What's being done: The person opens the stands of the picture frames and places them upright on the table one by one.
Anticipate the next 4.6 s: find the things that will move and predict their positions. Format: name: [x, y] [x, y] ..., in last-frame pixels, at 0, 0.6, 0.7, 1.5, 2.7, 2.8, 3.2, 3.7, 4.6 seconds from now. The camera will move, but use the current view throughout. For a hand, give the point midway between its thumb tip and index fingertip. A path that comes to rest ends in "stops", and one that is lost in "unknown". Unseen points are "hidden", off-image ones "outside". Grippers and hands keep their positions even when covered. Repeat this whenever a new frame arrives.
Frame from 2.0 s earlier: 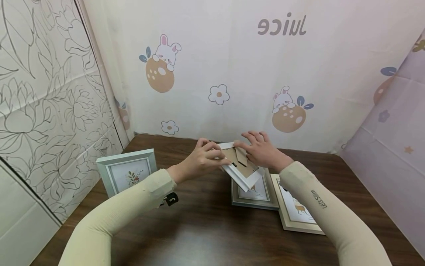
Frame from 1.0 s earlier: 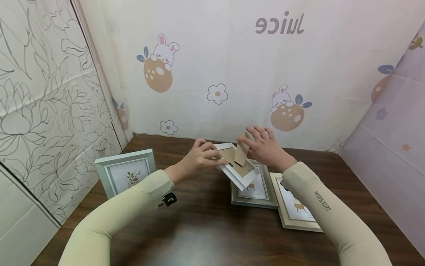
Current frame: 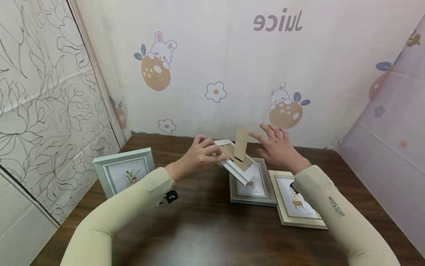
white picture frame: [236, 161] [237, 156] [236, 154] [229, 148] [222, 152] [222, 152] [221, 157] [222, 160] [222, 160]
left hand: [232, 162] [233, 155] [232, 152] [230, 140] [230, 130] stops
right hand: [262, 142] [283, 150] [286, 152] [284, 162] [262, 180] [259, 180] [255, 181] [253, 172] [250, 169]

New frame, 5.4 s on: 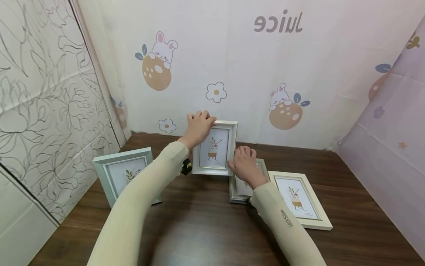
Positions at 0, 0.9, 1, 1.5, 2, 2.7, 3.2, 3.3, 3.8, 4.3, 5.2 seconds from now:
white picture frame: [214, 149] [201, 142] stops
left hand: [223, 121] [207, 118] [207, 119] [205, 119] [204, 119] [207, 117] [219, 123] [222, 125] [233, 142] [239, 161] [237, 166]
right hand: [239, 158] [223, 151] [222, 151] [222, 151] [222, 152] [224, 150] [238, 148] [241, 148] [251, 154] [258, 160] [259, 159]

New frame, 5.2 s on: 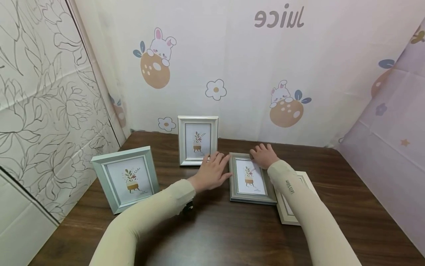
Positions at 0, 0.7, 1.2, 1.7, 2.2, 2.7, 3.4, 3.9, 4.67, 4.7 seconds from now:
gray picture frame: [250, 177] [252, 173] [254, 174] [255, 176] [253, 176] [254, 172] [253, 160] [255, 151] [254, 137] [254, 137]
left hand: [237, 165] [229, 149] [222, 138] [219, 136] [218, 128] [219, 127] [224, 132] [225, 137] [220, 142] [220, 142]
right hand: [259, 157] [267, 151] [269, 149] [272, 150] [267, 147] [264, 145] [268, 145] [277, 146] [290, 138] [290, 138]

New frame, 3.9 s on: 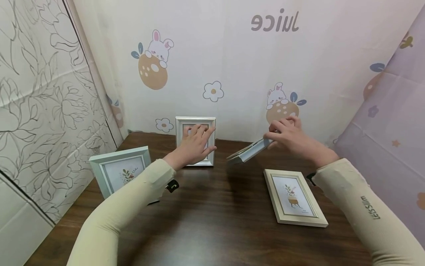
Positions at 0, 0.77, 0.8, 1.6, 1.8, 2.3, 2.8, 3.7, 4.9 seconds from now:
gray picture frame: [251, 151] [251, 137] [251, 137] [248, 140] [248, 141] [247, 143] [247, 144] [244, 149] [247, 147]
left hand: [222, 138] [217, 142] [217, 142] [227, 136] [231, 135] [235, 137] unknown
right hand: [273, 146] [285, 138] [285, 138] [282, 141] [281, 143] [279, 144] [280, 145] [277, 149] [278, 144]

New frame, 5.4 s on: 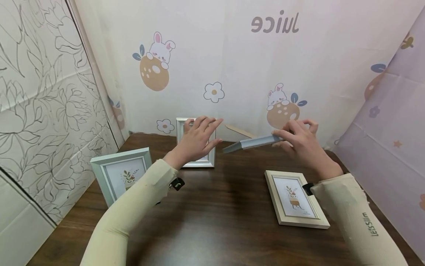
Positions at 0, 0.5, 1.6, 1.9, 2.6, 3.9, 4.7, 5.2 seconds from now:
gray picture frame: [254, 143] [258, 143] [258, 149] [258, 151] [250, 155] [240, 154] stops
left hand: [228, 130] [225, 133] [234, 155] [235, 161] [239, 143] [243, 136] stops
right hand: [281, 140] [282, 134] [280, 126] [279, 126] [267, 129] [256, 130] stops

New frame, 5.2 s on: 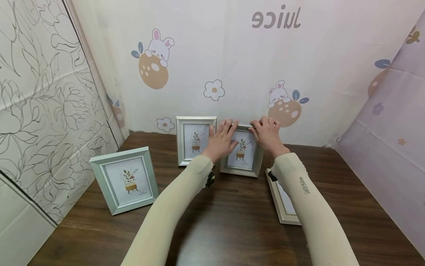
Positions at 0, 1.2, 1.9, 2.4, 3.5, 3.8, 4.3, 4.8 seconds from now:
left hand: [245, 131] [246, 144] [259, 168] [267, 188] [265, 177] [262, 170] [260, 168] [257, 158]
right hand: [257, 126] [275, 131] [294, 156] [295, 172] [302, 170] [305, 167] [307, 165] [309, 162]

